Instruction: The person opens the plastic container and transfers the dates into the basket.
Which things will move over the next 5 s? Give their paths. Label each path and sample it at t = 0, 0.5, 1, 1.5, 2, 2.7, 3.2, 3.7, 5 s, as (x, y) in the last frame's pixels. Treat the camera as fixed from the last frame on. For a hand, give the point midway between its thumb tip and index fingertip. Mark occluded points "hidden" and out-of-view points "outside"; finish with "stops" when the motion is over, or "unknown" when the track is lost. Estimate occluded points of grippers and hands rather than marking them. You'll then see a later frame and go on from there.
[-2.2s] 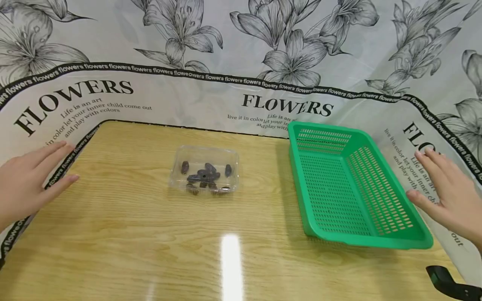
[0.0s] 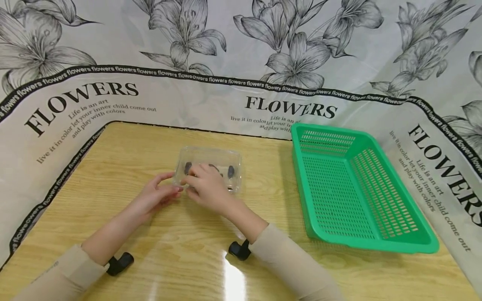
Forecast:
right hand: (192, 185) (187, 188) (190, 185) (184, 186) (185, 185) (184, 182) stops

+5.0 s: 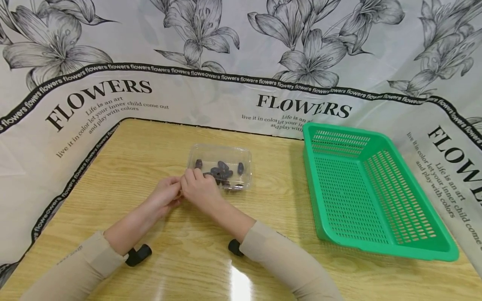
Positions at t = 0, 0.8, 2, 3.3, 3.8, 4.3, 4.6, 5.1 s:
left hand: (196, 181) (195, 182) (196, 184) (194, 178) (211, 191) (235, 195) (240, 192) (242, 190)
right hand: (195, 178) (193, 178) (192, 179) (222, 180) (239, 182) (246, 183) stops

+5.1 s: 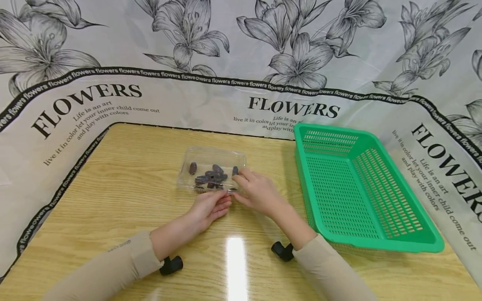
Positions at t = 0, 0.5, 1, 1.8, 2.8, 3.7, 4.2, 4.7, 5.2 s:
right hand: (240, 185) (239, 186) (238, 181) (241, 179) (249, 147) (254, 134) (252, 144) (251, 145) (255, 134)

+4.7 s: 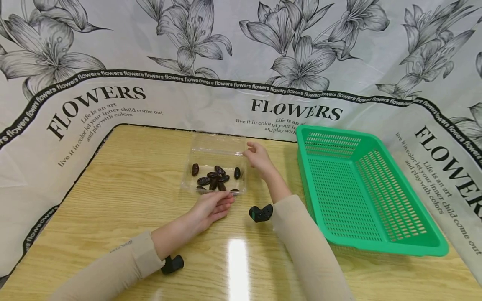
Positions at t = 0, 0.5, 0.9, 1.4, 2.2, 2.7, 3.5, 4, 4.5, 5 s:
dark brown date: (195, 169) (195, 169) (195, 169) (195, 169) (195, 169) (195, 171) (194, 170) (196, 157) (210, 138) (230, 129)
left hand: (238, 193) (230, 193) (194, 169) stops
right hand: (253, 147) (258, 136) (251, 141) (226, 157) (207, 164) (204, 168) (199, 166) (202, 154) (216, 134) (236, 125)

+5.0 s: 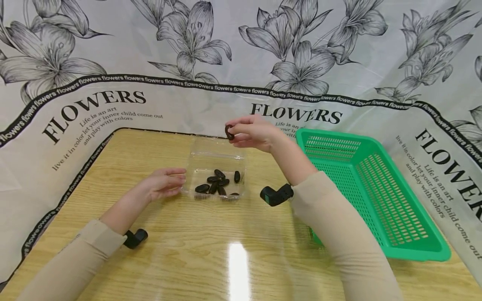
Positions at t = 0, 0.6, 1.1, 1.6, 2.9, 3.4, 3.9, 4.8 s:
dark brown date: (230, 132) (268, 129) (289, 142) (308, 147) (314, 177) stops
right hand: (236, 128) (273, 126) (295, 137) (313, 143) (316, 171) (316, 173) (321, 167) (300, 138)

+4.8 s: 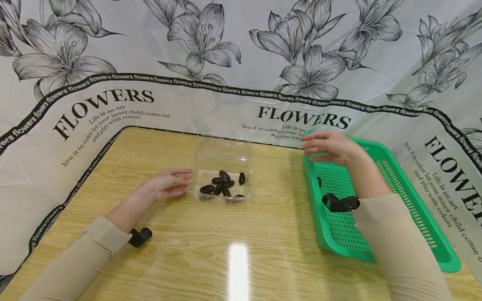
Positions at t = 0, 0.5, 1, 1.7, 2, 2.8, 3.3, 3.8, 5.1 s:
dark brown date: (224, 175) (224, 175) (224, 175) (224, 175) (224, 175) (220, 175) (219, 175) (218, 168) (225, 152)
right hand: (307, 142) (271, 149) (245, 162) (232, 173) (232, 173) (227, 177) (226, 172) (224, 165) (232, 149)

